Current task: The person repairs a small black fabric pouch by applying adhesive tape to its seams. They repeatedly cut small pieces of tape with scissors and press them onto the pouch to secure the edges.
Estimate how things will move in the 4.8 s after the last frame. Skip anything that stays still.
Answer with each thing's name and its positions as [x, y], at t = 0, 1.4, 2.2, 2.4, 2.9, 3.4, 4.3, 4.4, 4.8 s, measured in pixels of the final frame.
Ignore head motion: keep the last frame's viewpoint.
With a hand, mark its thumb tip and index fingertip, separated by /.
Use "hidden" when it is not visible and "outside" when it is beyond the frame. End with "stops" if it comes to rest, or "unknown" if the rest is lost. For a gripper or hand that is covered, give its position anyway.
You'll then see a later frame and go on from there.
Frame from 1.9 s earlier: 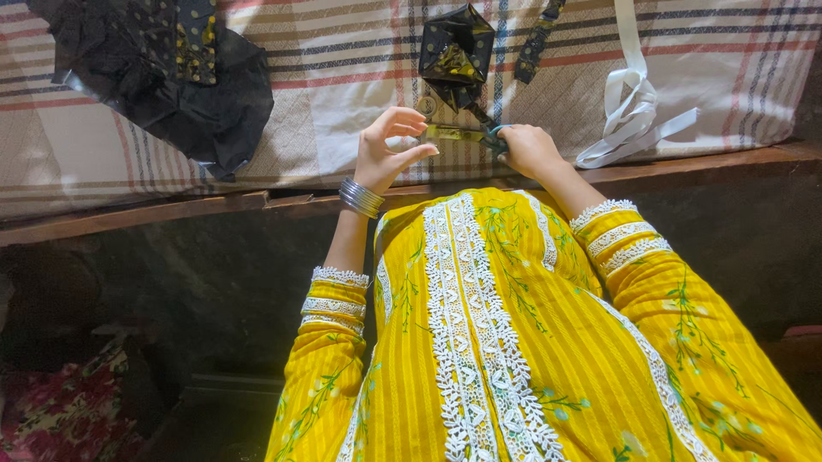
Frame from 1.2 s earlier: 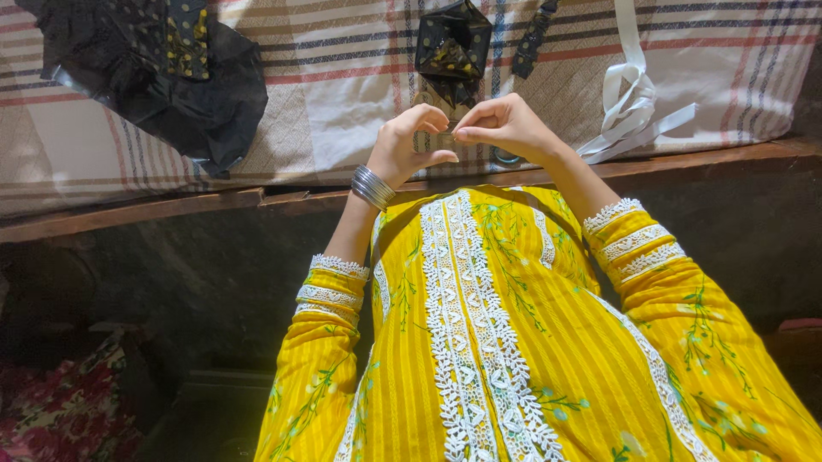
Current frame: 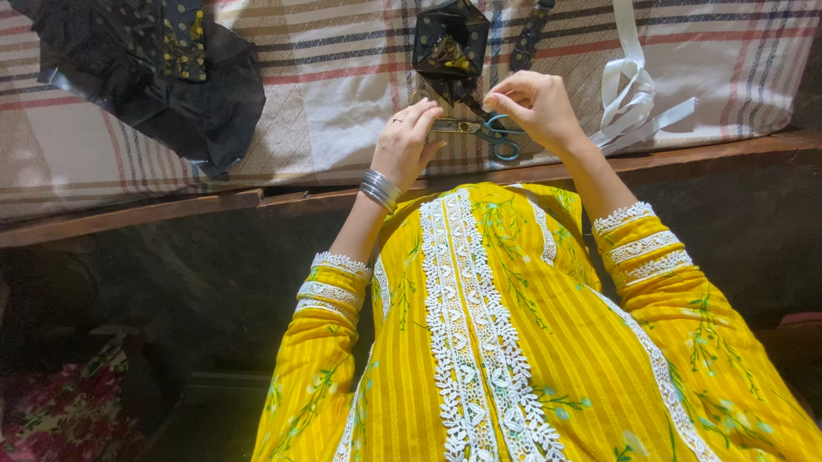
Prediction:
piece of clear tape: [484, 103] [499, 69] hidden hidden hidden hidden hidden hidden hidden
left hand: [443, 140]/[440, 107] [453, 87]/[461, 54] [443, 98]/[465, 55] [444, 97]/[466, 55] [442, 95]/[465, 57] [446, 94]/[463, 61] [440, 96]/[472, 54] [442, 100]/[472, 52] [443, 92]/[474, 47]
right hand: [490, 99]/[490, 97] [503, 72]/[506, 60] [493, 63]/[492, 57] [489, 61]/[493, 57] [483, 60]/[489, 54] [484, 58]/[487, 53] [481, 56]/[485, 24] [479, 55]/[490, 27] [482, 56]/[496, 37]

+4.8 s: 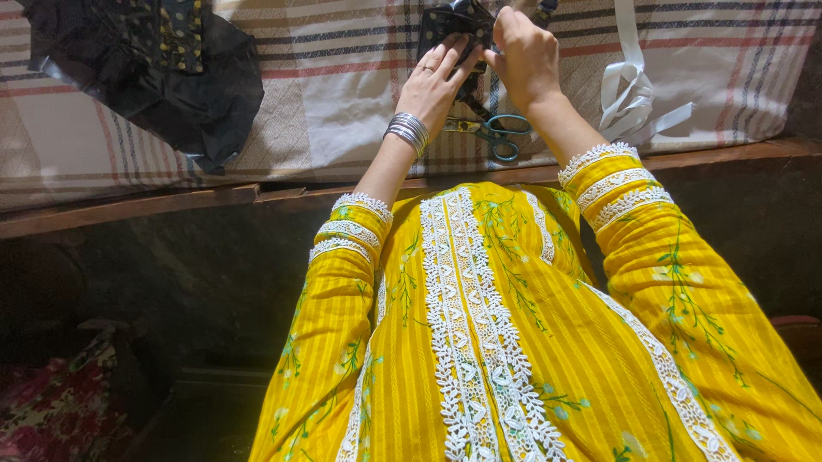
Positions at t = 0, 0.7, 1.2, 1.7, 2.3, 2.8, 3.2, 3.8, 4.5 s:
left hand: [444, 89]/[478, 44] [445, 84]/[469, 44] [436, 77]/[472, 38] [427, 73]/[468, 28] [433, 82]/[470, 41] [439, 86]/[464, 37] [437, 99]/[462, 38] [444, 103]/[462, 37] [378, 86]/[348, 44]
right hand: [485, 53]/[500, 34] [482, 56]/[485, 53] [485, 67]/[481, 64] [484, 65]/[482, 64] [488, 61]/[486, 56] [495, 70]/[478, 46] [494, 73]/[476, 34] [494, 71]/[474, 30] [520, 101]/[509, 90]

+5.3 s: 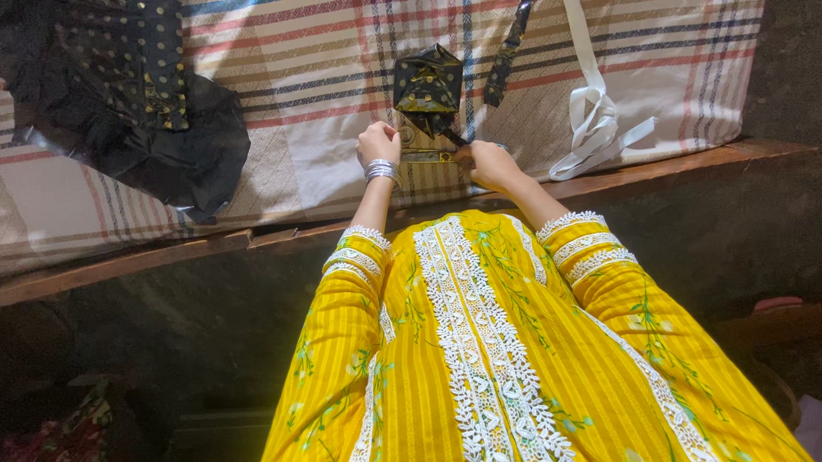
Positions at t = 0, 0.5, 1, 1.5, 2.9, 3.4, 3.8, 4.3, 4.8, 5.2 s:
small orange tape roll: [403, 133] [414, 133] [417, 158] [413, 177] [412, 231] [411, 243] [415, 271] [421, 272] [423, 269] [433, 254]
left hand: [396, 132]/[393, 134] [403, 142]/[409, 143] [408, 166]/[416, 166] [426, 198]/[406, 150] [411, 221]/[424, 184] [418, 232]/[420, 186] [406, 235]/[427, 198] [411, 235]/[417, 185] [414, 242]/[370, 174] [424, 226]/[433, 189]
right hand: [472, 170]/[457, 159] [429, 163]/[428, 148] [423, 173]/[423, 167] [453, 144]/[422, 160] [422, 233]/[417, 213] [429, 239]/[424, 224] [427, 255]/[420, 242] [420, 258]/[419, 245] [424, 258]/[418, 245] [438, 243]/[427, 239]

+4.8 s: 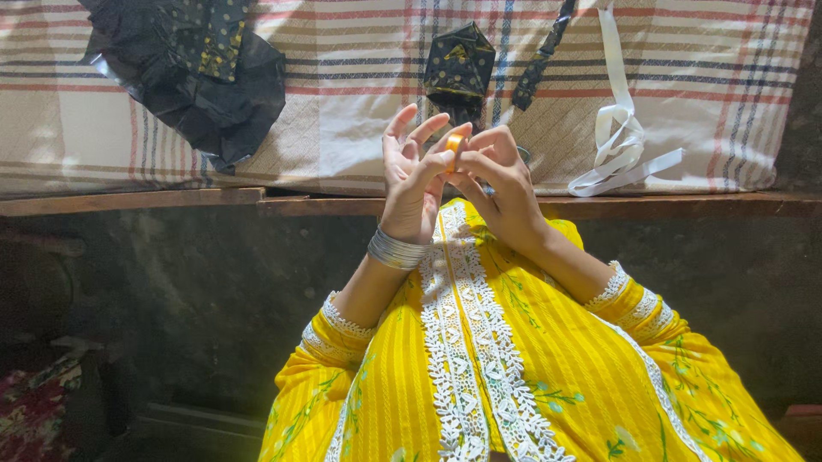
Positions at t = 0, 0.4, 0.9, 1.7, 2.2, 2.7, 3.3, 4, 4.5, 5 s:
small orange tape roll: [455, 151] [463, 147] [453, 143] [451, 146] [458, 165] [459, 178] [462, 177] [467, 172] [461, 174] [468, 173]
left hand: [445, 155]/[414, 105] [454, 149]/[466, 124] [445, 148]/[456, 119] [454, 166]/[441, 122] [442, 163]/[434, 130] [439, 183]/[442, 154] [448, 181]/[446, 158] [447, 179]/[436, 167] [440, 158]/[455, 150] [444, 167]/[448, 154]
right hand: [450, 180]/[448, 162] [464, 174]/[455, 159] [452, 171]/[455, 152] [455, 178]/[452, 165] [475, 166]/[454, 164] [472, 172]/[460, 175] [472, 171]/[463, 175] [476, 165]/[467, 171] [477, 161]/[464, 170] [486, 155]/[471, 179]

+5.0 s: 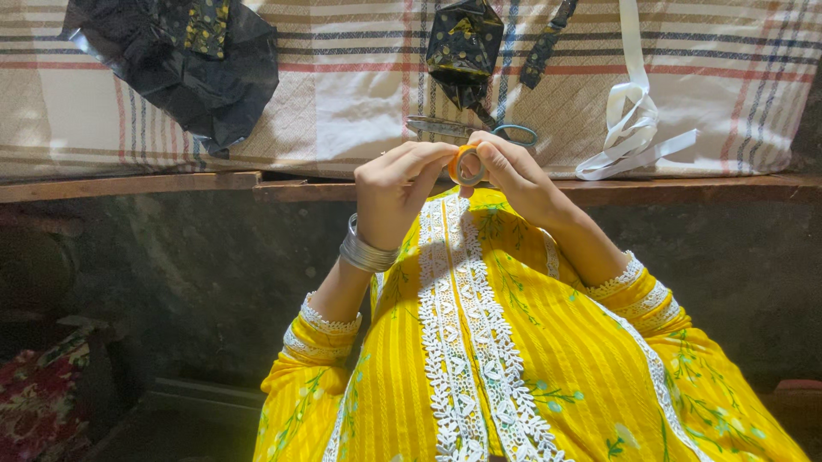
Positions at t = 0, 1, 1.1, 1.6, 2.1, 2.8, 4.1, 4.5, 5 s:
teal-handled scissors: [475, 131] [475, 131] [475, 131] [475, 131] [475, 131] [475, 131] [474, 134] [476, 144] [473, 156]
small orange tape roll: [467, 166] [472, 186] [472, 184] [492, 125] [499, 111] [473, 120] [409, 104] [400, 102] [393, 103]
left hand: [442, 161]/[446, 147] [440, 142]/[444, 129] [433, 137]/[439, 128] [419, 159]/[425, 145] [427, 151]/[430, 132] [445, 172]/[442, 142] [406, 141]/[407, 118] [398, 140]/[397, 115] [391, 140]/[388, 116]
right hand: [487, 146]/[471, 171] [461, 184]/[472, 195] [455, 193]/[469, 195] [495, 128]/[495, 117] [493, 114]/[491, 101] [473, 120]/[463, 107] [507, 163]/[504, 139] [496, 177]/[506, 163] [495, 180]/[503, 183]

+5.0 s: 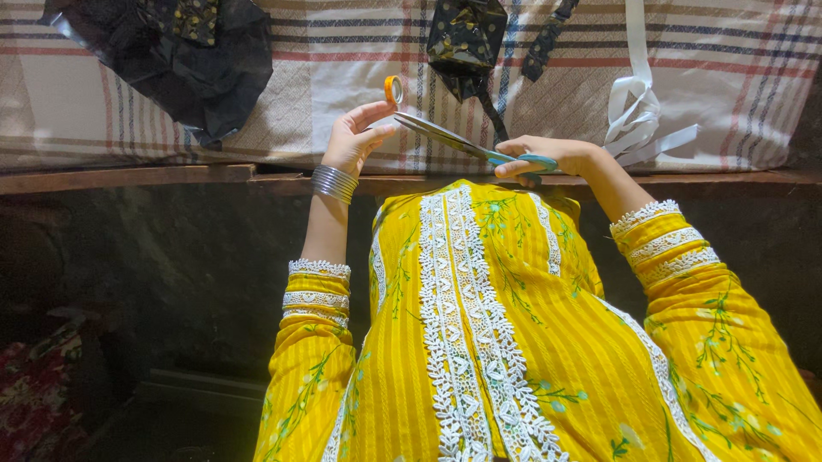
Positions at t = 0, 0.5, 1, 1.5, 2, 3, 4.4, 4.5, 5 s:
small orange tape roll: [393, 91] [400, 99] [405, 103] [406, 110] [401, 114] [489, 121] [479, 123] stops
piece of clear tape: hidden hidden hidden hidden hidden [447, 136] [456, 68] [458, 57] [457, 40]
left hand: [390, 130]/[388, 105] [395, 137]/[394, 109] [394, 142]/[395, 112] [399, 146]/[398, 118] [400, 148]/[391, 117] [430, 153]/[426, 114] [437, 98]/[446, 67] [447, 99]/[457, 66] [459, 94]/[463, 53]
right hand: [497, 174]/[504, 176] [490, 175]/[503, 176] [492, 172]/[503, 177] [491, 176]/[502, 176] [502, 174]/[507, 153] [476, 134]/[480, 119] [469, 62]/[468, 57] [468, 57]/[465, 50] [479, 40]/[468, 27]

